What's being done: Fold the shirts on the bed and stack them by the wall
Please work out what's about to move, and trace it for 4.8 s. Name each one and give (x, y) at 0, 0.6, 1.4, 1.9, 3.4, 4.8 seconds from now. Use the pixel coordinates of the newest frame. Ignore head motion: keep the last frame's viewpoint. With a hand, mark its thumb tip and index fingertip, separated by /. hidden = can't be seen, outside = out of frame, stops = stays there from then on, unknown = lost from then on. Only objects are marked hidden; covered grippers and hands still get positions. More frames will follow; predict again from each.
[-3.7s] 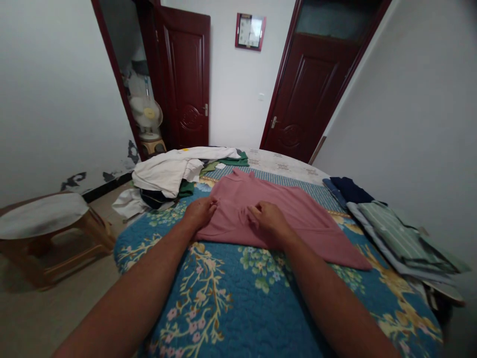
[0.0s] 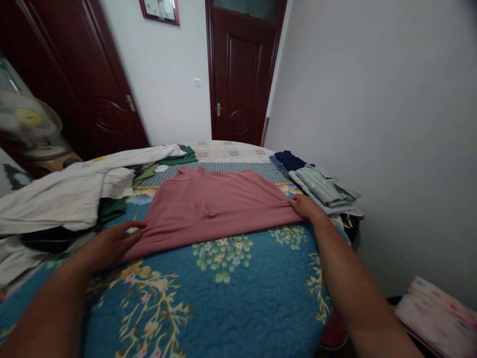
left hand: (148, 231)/(148, 229) (160, 215)/(155, 210) (171, 203)/(172, 197) (205, 227)/(202, 209) (196, 218)/(199, 206) (197, 218)/(198, 207)
right hand: (290, 199)/(290, 203) (288, 193)/(291, 194) (240, 220)/(234, 215) (228, 234)/(223, 217) (278, 185)/(275, 182) (258, 205)/(255, 205)

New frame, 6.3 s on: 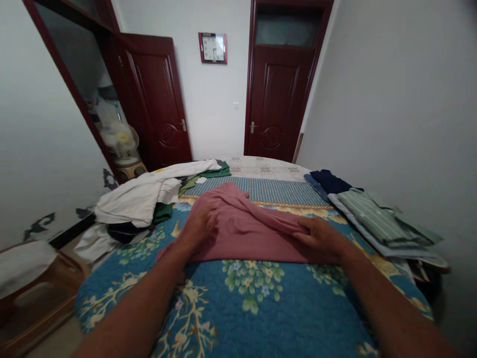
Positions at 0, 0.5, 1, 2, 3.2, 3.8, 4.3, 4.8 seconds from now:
left hand: (216, 213)/(220, 210) (220, 187)/(217, 179) (224, 188)/(223, 190) (222, 181)/(220, 182) (197, 226)/(197, 220) (197, 212)/(192, 212) (197, 213)/(195, 202) (195, 204)/(194, 195)
right hand: (296, 234)/(304, 236) (301, 245)/(300, 245) (308, 241)/(307, 242) unknown

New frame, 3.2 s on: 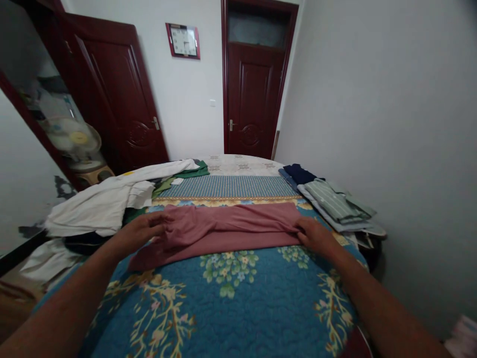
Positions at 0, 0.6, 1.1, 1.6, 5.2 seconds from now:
pink T-shirt: (230, 229) (232, 230) (234, 231) (231, 225) (237, 222)
left hand: (170, 228)/(171, 223) (172, 215)/(167, 216) (172, 216)/(169, 205) (170, 207)/(168, 198) (181, 226)/(183, 212)
right hand: (299, 233)/(294, 232) (292, 210)/(294, 210) (291, 206)/(292, 208) (294, 199)/(293, 197) (209, 215)/(207, 206)

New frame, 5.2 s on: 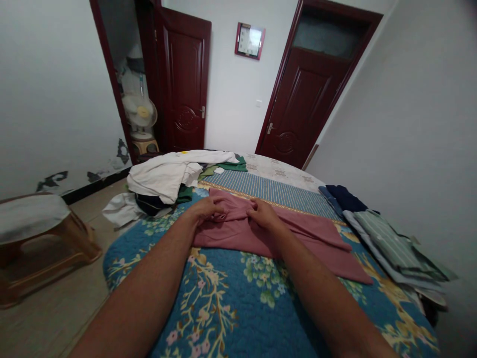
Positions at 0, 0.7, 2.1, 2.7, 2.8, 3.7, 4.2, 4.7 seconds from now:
pink T-shirt: (279, 227) (280, 228) (278, 230) (267, 232) (268, 231) (273, 230) (270, 230) (269, 227)
left hand: (227, 213)/(228, 200) (223, 211)/(222, 203) (234, 211)/(240, 206) (211, 194)/(211, 187) (208, 194)/(209, 187) (254, 231)/(255, 232) (244, 213)/(244, 216) (246, 211)/(241, 202)
right hand: (250, 210)/(248, 201) (253, 233)/(248, 231) (239, 234)/(237, 232) (264, 217)/(264, 210) (268, 216)/(268, 209) (297, 216)/(299, 212) (298, 221)/(297, 216) (293, 217)/(305, 213)

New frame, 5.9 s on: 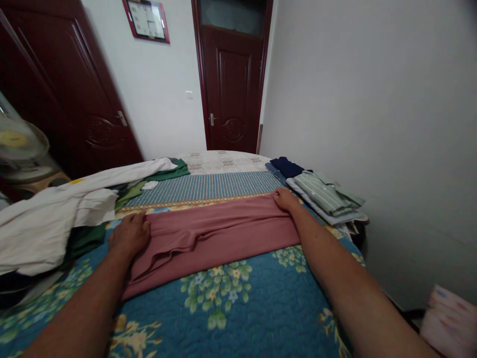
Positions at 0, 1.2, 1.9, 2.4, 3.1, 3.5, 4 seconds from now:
right hand: (275, 195)/(276, 195) (220, 221)/(222, 205) (264, 209)/(269, 200) (278, 207)/(283, 199) (283, 207)/(287, 203) (288, 206)/(292, 206) (291, 203)/(293, 209)

